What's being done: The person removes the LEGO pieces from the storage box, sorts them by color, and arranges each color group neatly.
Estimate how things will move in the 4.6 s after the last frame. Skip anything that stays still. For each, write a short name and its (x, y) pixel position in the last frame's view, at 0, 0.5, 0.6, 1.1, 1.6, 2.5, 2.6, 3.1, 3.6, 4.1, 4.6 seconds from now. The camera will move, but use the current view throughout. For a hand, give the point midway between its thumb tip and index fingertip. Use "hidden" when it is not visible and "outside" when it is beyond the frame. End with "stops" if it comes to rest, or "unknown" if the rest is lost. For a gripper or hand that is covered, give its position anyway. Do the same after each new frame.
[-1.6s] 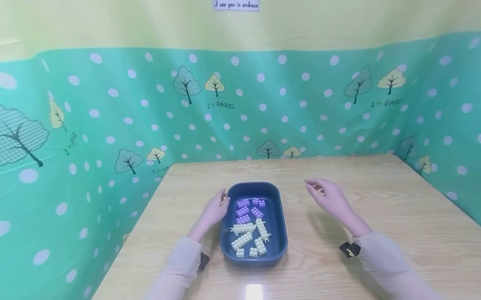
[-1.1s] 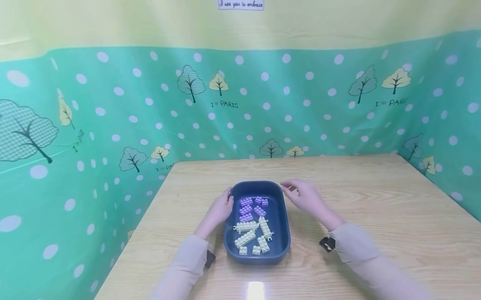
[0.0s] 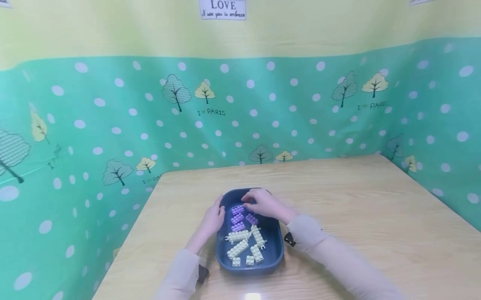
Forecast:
purple 2x4 LEGO brick: (238, 210) (238, 210) (238, 210) (236, 209) (238, 209) (239, 210) (239, 210) (238, 208) (236, 203) (248, 199) (270, 191)
right hand: (241, 205) (237, 207) (237, 208) (238, 212) (239, 212) (241, 214) (241, 214) (238, 209) (238, 204) (249, 200) (271, 191)

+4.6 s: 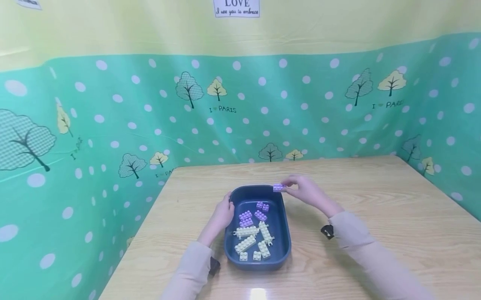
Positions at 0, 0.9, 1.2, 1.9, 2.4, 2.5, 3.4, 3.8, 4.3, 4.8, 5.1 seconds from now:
purple 2x4 LEGO brick: (279, 188) (300, 195) (303, 198) stops
right hand: (280, 188) (302, 195) (306, 198) (306, 201) (304, 203) (303, 203) (293, 190) (279, 186) (260, 193) (251, 203) (247, 207)

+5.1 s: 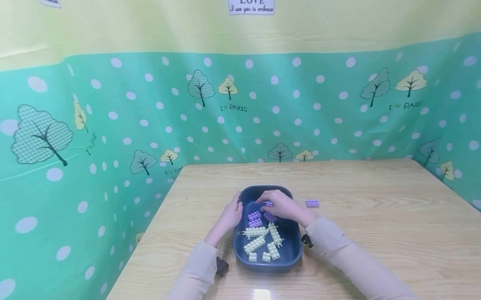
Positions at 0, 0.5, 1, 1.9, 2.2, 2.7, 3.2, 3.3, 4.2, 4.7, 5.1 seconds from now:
purple 2x4 LEGO brick: (254, 216) (254, 216) (254, 217) (257, 216) (257, 216) (255, 213) (256, 205) (258, 205) (284, 196) (298, 195) (310, 194)
right hand: (257, 207) (254, 213) (255, 217) (257, 216) (258, 216) (255, 213) (257, 206) (258, 206) (285, 197) (300, 196) (313, 193)

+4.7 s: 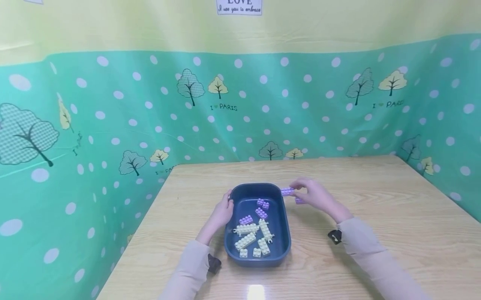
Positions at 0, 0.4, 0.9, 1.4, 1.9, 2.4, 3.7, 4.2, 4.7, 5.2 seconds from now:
purple 2x4 LEGO brick: (287, 192) (299, 190) (311, 191) (315, 195) (318, 197) stops
right hand: (289, 192) (301, 189) (313, 191) (318, 194) (320, 196) (319, 198) (315, 188) (295, 184) (270, 192) (254, 203)

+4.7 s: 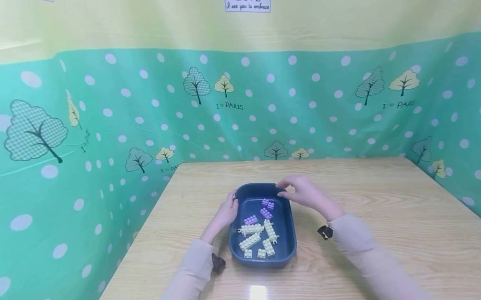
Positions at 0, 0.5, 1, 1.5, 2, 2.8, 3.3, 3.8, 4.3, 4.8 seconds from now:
purple 2x4 LEGO brick: (251, 220) (251, 220) (251, 220) (251, 220) (250, 221) (252, 219) (250, 219) (248, 213) (255, 203) (275, 194)
right hand: (276, 192) (260, 203) (252, 213) (249, 220) (249, 221) (252, 220) (250, 218) (248, 214) (257, 204) (276, 196)

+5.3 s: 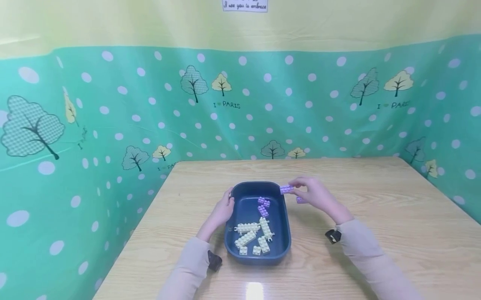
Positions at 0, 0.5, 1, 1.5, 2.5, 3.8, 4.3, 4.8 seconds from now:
purple 2x4 LEGO brick: (286, 189) (303, 187) (320, 187) (330, 190) (334, 197) stops
right hand: (288, 190) (305, 188) (323, 187) (334, 190) (336, 199) (335, 192) (309, 187) (278, 193)

